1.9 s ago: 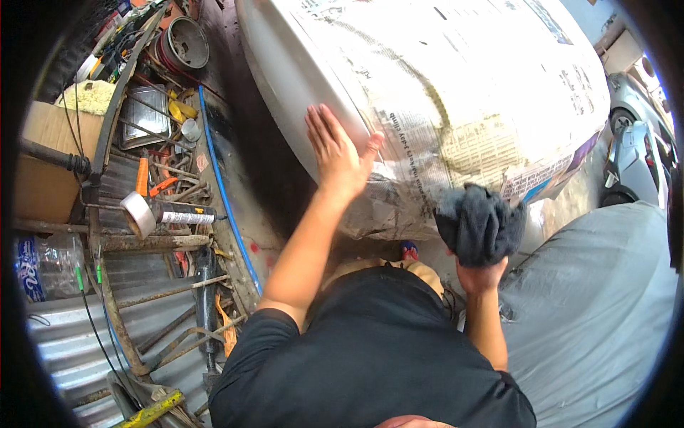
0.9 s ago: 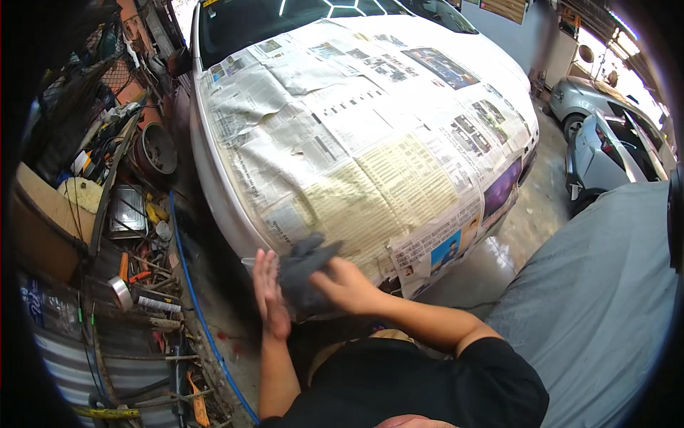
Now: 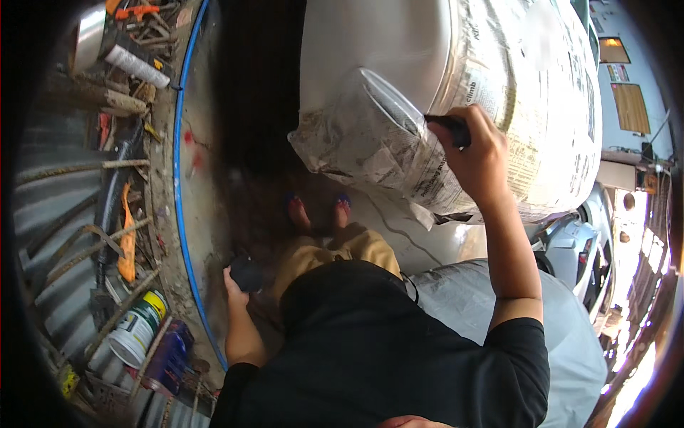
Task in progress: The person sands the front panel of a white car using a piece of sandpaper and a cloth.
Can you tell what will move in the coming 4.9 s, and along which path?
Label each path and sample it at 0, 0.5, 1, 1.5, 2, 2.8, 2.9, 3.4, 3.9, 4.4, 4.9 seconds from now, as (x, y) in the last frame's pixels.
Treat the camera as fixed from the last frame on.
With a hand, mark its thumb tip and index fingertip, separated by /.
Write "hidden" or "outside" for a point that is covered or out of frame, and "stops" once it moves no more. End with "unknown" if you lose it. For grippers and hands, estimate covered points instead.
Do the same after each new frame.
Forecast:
dark gray cloth: (247, 274) (286, 289) (310, 297) (306, 292) (310, 297) (312, 290) (313, 287) (317, 287) (318, 286) (314, 282) (312, 285)
black piece of sandpaper: (453, 129) (456, 107) (454, 99) (461, 91) (464, 100) (468, 54) (464, 107) (461, 110) (463, 107) (479, 90) (467, 104)
left hand: (228, 265)/(239, 263) (262, 277)/(269, 275) (287, 292)/(292, 288) (285, 290)/(289, 287) (290, 295)/(294, 291) (292, 283)/(291, 282) (291, 282)/(291, 279) (298, 282)/(294, 282) stops
right hand: (437, 124)/(452, 116) (443, 101)/(452, 96) (440, 86)/(446, 80) (438, 90)/(447, 88) (446, 95)/(450, 94) (440, 63)/(455, 62) (441, 82)/(454, 81) (441, 89)/(454, 87) (447, 84)/(457, 85) (456, 76)/(467, 73) (443, 78)/(459, 78)

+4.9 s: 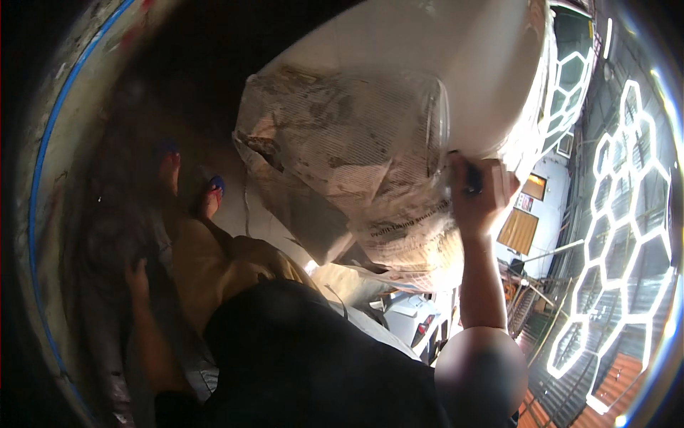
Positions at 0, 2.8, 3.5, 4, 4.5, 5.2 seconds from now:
dark gray cloth: (156, 270) (132, 296) (243, 106) (505, 142) outside (86, 247)
black piece of sandpaper: (472, 177) hidden (488, 144) (458, 211) (454, 162) (463, 150)
left hand: (143, 259)/(135, 258) (112, 281)/(107, 284) (249, 127)/(242, 78) (507, 164)/(508, 131) outside (89, 230)/(75, 235)

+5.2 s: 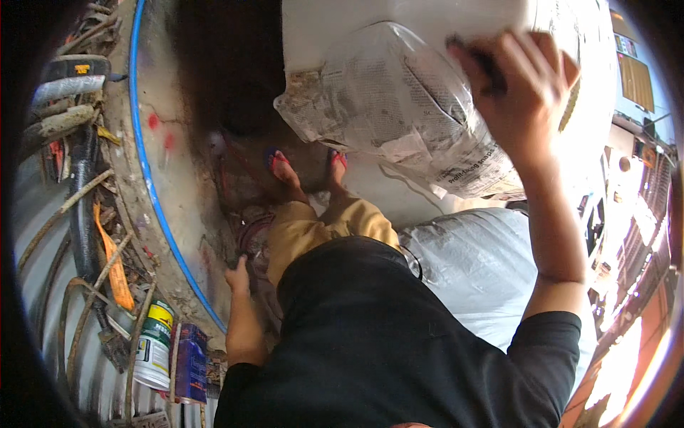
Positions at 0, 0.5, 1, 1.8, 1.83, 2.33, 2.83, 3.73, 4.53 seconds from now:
dark gray cloth: (248, 267) (246, 242) (248, 249) (248, 244) (247, 243) (227, 231) (426, 229) (541, 232) (369, 221)
black piece of sandpaper: (487, 68) (503, 91) (476, 42) (534, 46) (538, 46) (419, 215) (474, 217) (568, 243) (553, 147)
left hand: (245, 257)/(236, 264) (246, 239)/(241, 243) (256, 253)/(247, 259) (249, 241)/(241, 244) (248, 241)/(240, 243) (234, 226)/(224, 224) outside outside (295, 215)/(362, 187)
right hand: (468, 46)/(485, 43) (454, 56)/(473, 52) (443, 28)/(455, 23) (478, 41)/(491, 45) (482, 36)/(496, 41) (376, 201)/(387, 190) (463, 230)/(456, 220) (564, 253)/(554, 236) (532, 157)/(542, 141)

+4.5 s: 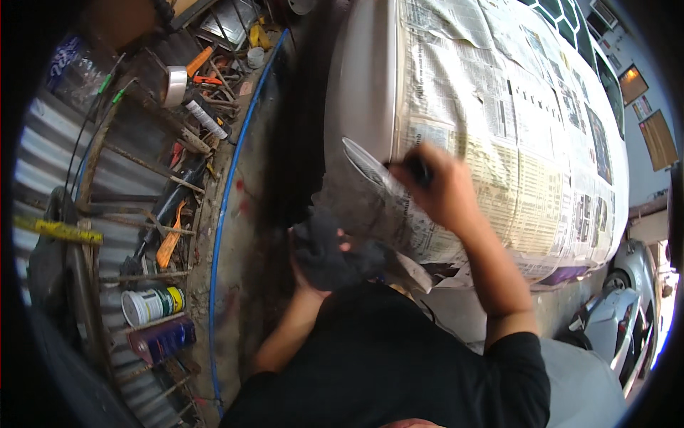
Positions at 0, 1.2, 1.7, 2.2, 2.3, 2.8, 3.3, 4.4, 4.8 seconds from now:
dark gray cloth: (333, 255) (267, 324) (272, 320) (270, 320) (269, 319) (268, 315) (268, 314) (268, 314) (271, 273)
black piece of sandpaper: (417, 170) (411, 135) (415, 138) (420, 146) (411, 143) (370, 133) (382, 154) (405, 120) (353, 209)
left hand: (291, 234)/(328, 225) (264, 304)/(267, 311) (269, 302)/(267, 308) (266, 303)/(265, 308) (267, 302)/(265, 308) (267, 298)/(265, 304) (266, 296)/(261, 301) (262, 294)/(263, 300) (274, 249)/(270, 249)
right hand: (392, 176)/(407, 170) (394, 132)/(409, 132) (397, 131)/(411, 132) (402, 135)/(412, 138) (395, 137)/(403, 139) (365, 136)/(372, 131) (374, 147)/(383, 144) (393, 130)/(398, 129) (332, 211)/(347, 208)

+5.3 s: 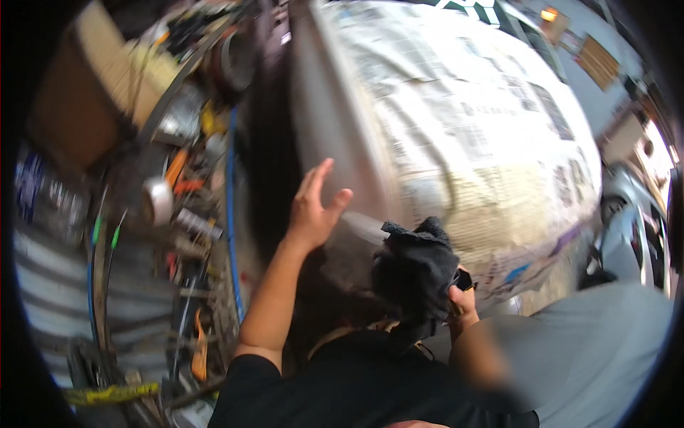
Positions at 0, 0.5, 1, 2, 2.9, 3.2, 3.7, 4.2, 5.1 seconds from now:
dark gray cloth: (415, 276) (532, 291) (529, 240) (330, 288) (270, 330) (278, 316) (296, 317) hidden hidden
black piece of sandpaper: (463, 280) (554, 308) (544, 265) (432, 264) (364, 280) (353, 291) hidden hidden hidden
left hand: (350, 193)/(329, 161) (353, 151)/(334, 131) (358, 182)/(324, 167) (304, 285)/(318, 269) (273, 305)/(284, 317) (281, 286)/(291, 296) (287, 302)/(300, 303) (311, 284)/(305, 290) (333, 315)/(328, 316)
right hand: (449, 293)/(431, 263) (550, 315)/(546, 279) (530, 272)/(531, 266) (437, 270)/(426, 247) (360, 279)/(351, 264) (368, 293)/(360, 275) (309, 297)/(308, 298) (393, 367)/(396, 365) (444, 354)/(441, 356)

